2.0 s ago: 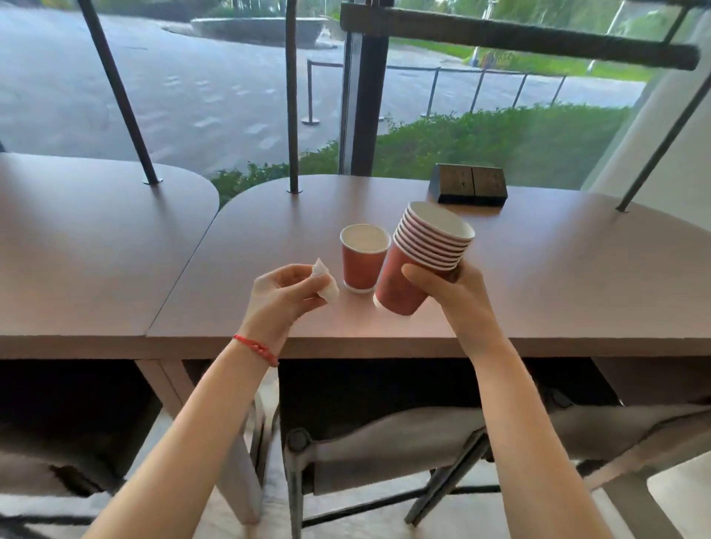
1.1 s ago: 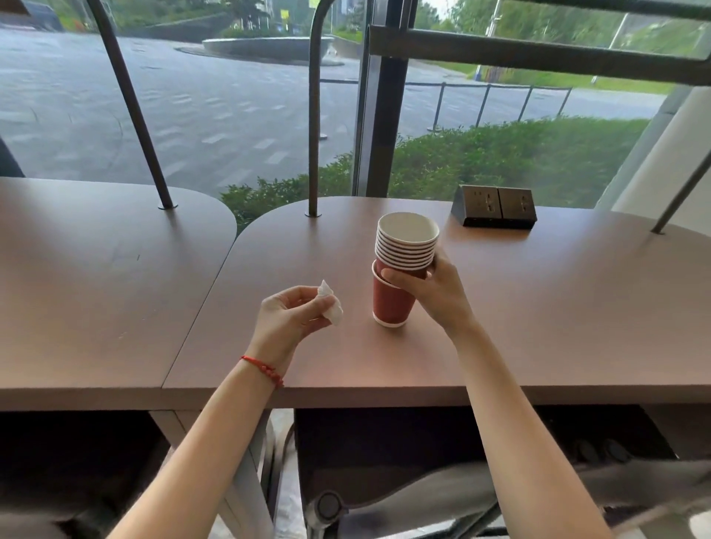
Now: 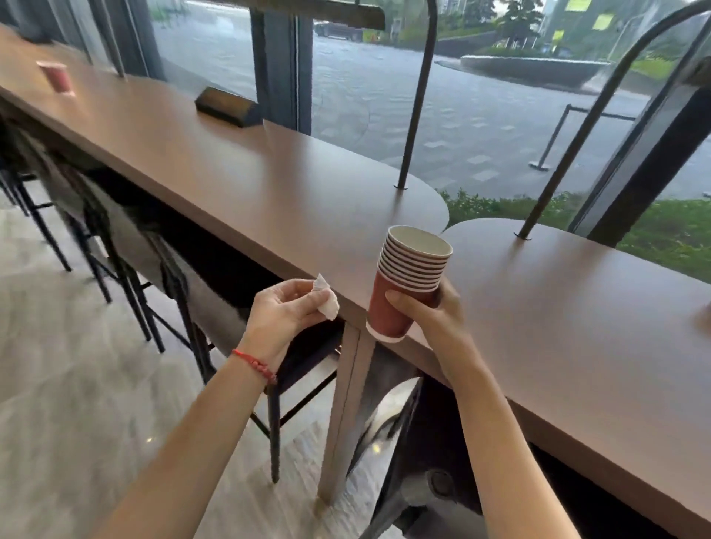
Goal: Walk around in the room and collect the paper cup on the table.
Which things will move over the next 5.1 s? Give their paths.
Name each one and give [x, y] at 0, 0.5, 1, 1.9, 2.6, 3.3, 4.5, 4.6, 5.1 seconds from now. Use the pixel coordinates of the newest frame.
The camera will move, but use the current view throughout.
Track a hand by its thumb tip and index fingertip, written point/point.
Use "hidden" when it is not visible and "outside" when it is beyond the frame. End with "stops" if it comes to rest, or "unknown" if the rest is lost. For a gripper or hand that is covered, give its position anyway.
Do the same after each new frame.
stack of red paper cups: [408, 278] [103, 273] outside outside outside outside outside [5, 12] [44, 28]
crumpled white tissue: [327, 298] [15, 317] outside outside outside outside [1, 46] [8, 46] [18, 52]
red paper cup: [393, 311] [89, 311] outside outside outside outside outside outside [35, 38]
left hand: [328, 290]/[328, 287] [15, 311]/[9, 309] outside outside outside outside [2, 44]/[2, 43] [8, 44]/[9, 44] [18, 50]/[20, 50]
right hand: [386, 299]/[400, 272] [82, 301]/[97, 269] outside outside outside outside outside/[7, 23] outside/[10, 12] [35, 36]/[49, 31]

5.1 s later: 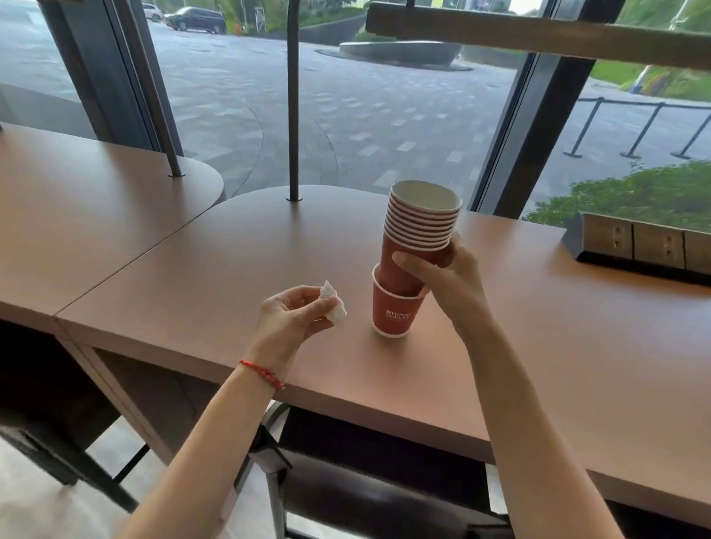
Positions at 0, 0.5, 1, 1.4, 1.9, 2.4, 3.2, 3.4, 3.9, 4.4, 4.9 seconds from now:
stack of red paper cups: [418, 233] [405, 268] [322, 277] [130, 359] outside outside outside outside outside outside outside
crumpled white tissue: [333, 303] [331, 313] [230, 343] [19, 479] outside outside outside outside outside outside outside
red paper cup: [396, 306] [394, 308] [314, 320] [141, 413] outside outside outside outside outside outside outside
left hand: [336, 299]/[335, 297] [334, 313]/[332, 308] [230, 337]/[226, 330] [16, 471]/[11, 469] outside unknown
right hand: [396, 260]/[414, 235] [378, 301]/[403, 274] [300, 315]/[309, 282] [104, 419]/[119, 365] outside outside outside outside outside outside outside

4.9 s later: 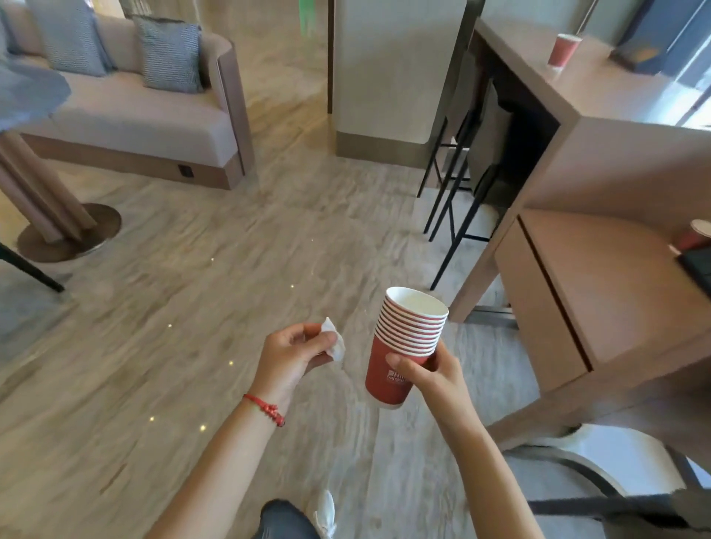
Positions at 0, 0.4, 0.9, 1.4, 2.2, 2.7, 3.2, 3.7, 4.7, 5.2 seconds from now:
stack of red paper cups: [407, 337] [401, 221] [404, 122] [407, 76] [456, 44] [499, 34] outside outside [583, 28] [553, 32]
crumpled white tissue: [333, 340] [349, 226] [369, 134] [380, 82] [437, 56] [486, 38] [529, 15] [554, 15] [549, 30] [542, 36]
red paper cup: [392, 376] [390, 244] [396, 138] [398, 88] [445, 52] [485, 41] [534, 10] [578, 1] hidden hidden
red paper cup: [563, 51] [563, 51] [563, 51] [563, 51] [563, 51] [563, 51] [563, 51] [563, 51] [563, 48] [537, 53]
left hand: [334, 335]/[333, 331] [350, 226]/[350, 223] [370, 133]/[370, 132] [382, 82]/[381, 79] [438, 53]/[438, 53] [488, 38]/[488, 35] [529, 12]/[532, 16] [555, 11]/[557, 16] [551, 29]/[553, 30] [543, 34]/[546, 36]
right hand: [386, 359]/[396, 334] [386, 234]/[394, 219] [393, 130]/[398, 124] [397, 84]/[404, 78] [446, 44]/[456, 47] [487, 34]/[501, 37] [535, 2]/[553, 0] outside [563, 37]/[580, 32] [537, 34]/[555, 43]

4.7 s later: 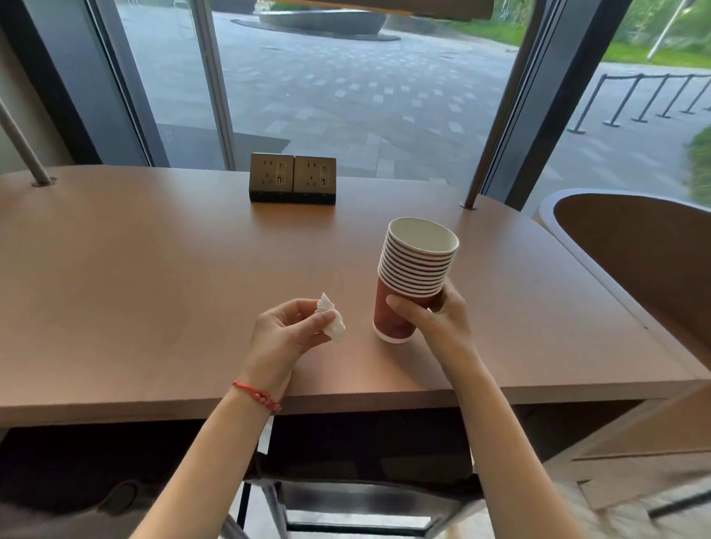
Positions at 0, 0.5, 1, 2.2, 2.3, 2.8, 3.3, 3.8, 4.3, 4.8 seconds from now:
stack of red paper cups: [414, 267] [552, 370] outside hidden hidden hidden hidden hidden hidden hidden
crumpled white tissue: [330, 317] [433, 367] outside hidden hidden hidden hidden hidden hidden hidden
red paper cup: [400, 312] [507, 410] outside hidden hidden hidden hidden hidden hidden hidden
left hand: [334, 314]/[334, 309] [440, 366]/[439, 359] outside unknown
right hand: [386, 304]/[404, 273] [504, 403]/[530, 364] outside unknown

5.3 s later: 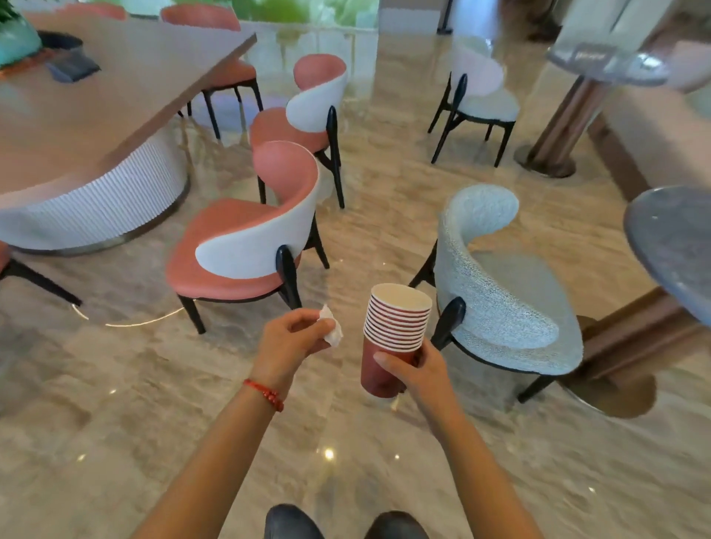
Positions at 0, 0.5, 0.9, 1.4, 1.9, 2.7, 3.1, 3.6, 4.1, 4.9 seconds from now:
stack of red paper cups: [396, 328] [413, 231] [432, 158] [432, 115] [435, 89] [433, 45] [430, 32] [441, 11] outside outside
crumpled white tissue: [331, 326] [367, 223] [397, 156] [402, 115] [405, 90] [412, 47] [413, 33] [422, 15] [423, 4] outside
red paper cup: [384, 370] [400, 257] [422, 179] [422, 130] [427, 100] [428, 55] [425, 39] [437, 18] [434, 7] outside
left hand: [332, 320]/[333, 318] [368, 220]/[369, 217] [398, 153]/[400, 152] [402, 113]/[403, 111] [406, 89]/[405, 87] [413, 47]/[413, 44] [413, 33]/[413, 30] [422, 15]/[423, 13] [423, 4]/[423, 2] outside
right hand: [373, 360]/[389, 327] [394, 247]/[407, 234] [417, 172]/[427, 162] [418, 124]/[428, 117] [424, 95]/[431, 91] [426, 51]/[431, 47] [423, 35]/[428, 34] [435, 15]/[439, 12] [433, 4]/[437, 1] outside

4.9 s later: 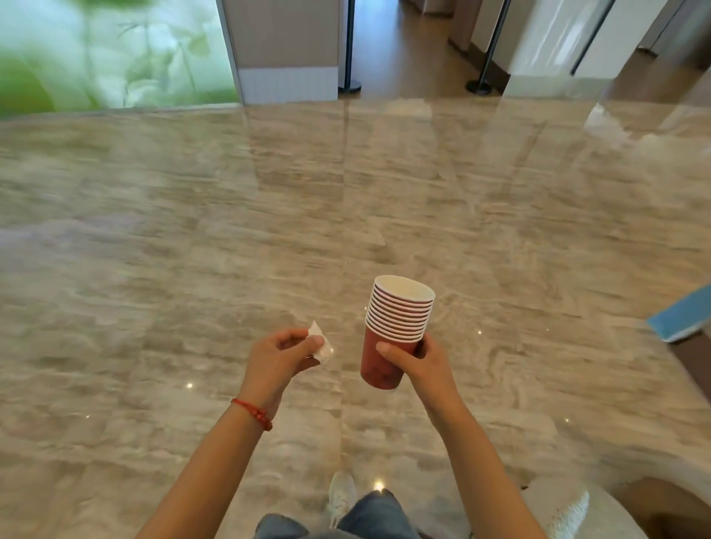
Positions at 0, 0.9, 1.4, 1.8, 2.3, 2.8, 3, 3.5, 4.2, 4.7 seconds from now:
stack of red paper cups: [398, 320] [391, 128] [410, 90] [439, 81] [482, 78] [528, 85] [560, 85] [624, 94] outside outside
crumpled white tissue: [321, 343] [350, 133] [379, 91] [414, 78] [458, 68] [507, 79] [536, 85] [601, 92] [694, 105] outside
red paper cup: [384, 362] [382, 147] [401, 104] [427, 92] [465, 84] [511, 90] [542, 90] [606, 99] [700, 112] outside
left hand: [319, 338]/[320, 337] [350, 131]/[351, 129] [380, 90]/[380, 88] [415, 76]/[415, 75] [460, 70]/[460, 66] [509, 80]/[509, 78] [538, 84]/[539, 84] [603, 92]/[603, 91] [696, 105]/[697, 105] outside
right hand: [376, 348]/[387, 324] [378, 140]/[387, 131] [399, 97]/[406, 93] [427, 85]/[434, 83] [468, 81]/[475, 80] [515, 87]/[523, 87] [546, 87]/[555, 85] [610, 96]/[619, 95] [703, 109]/outside outside

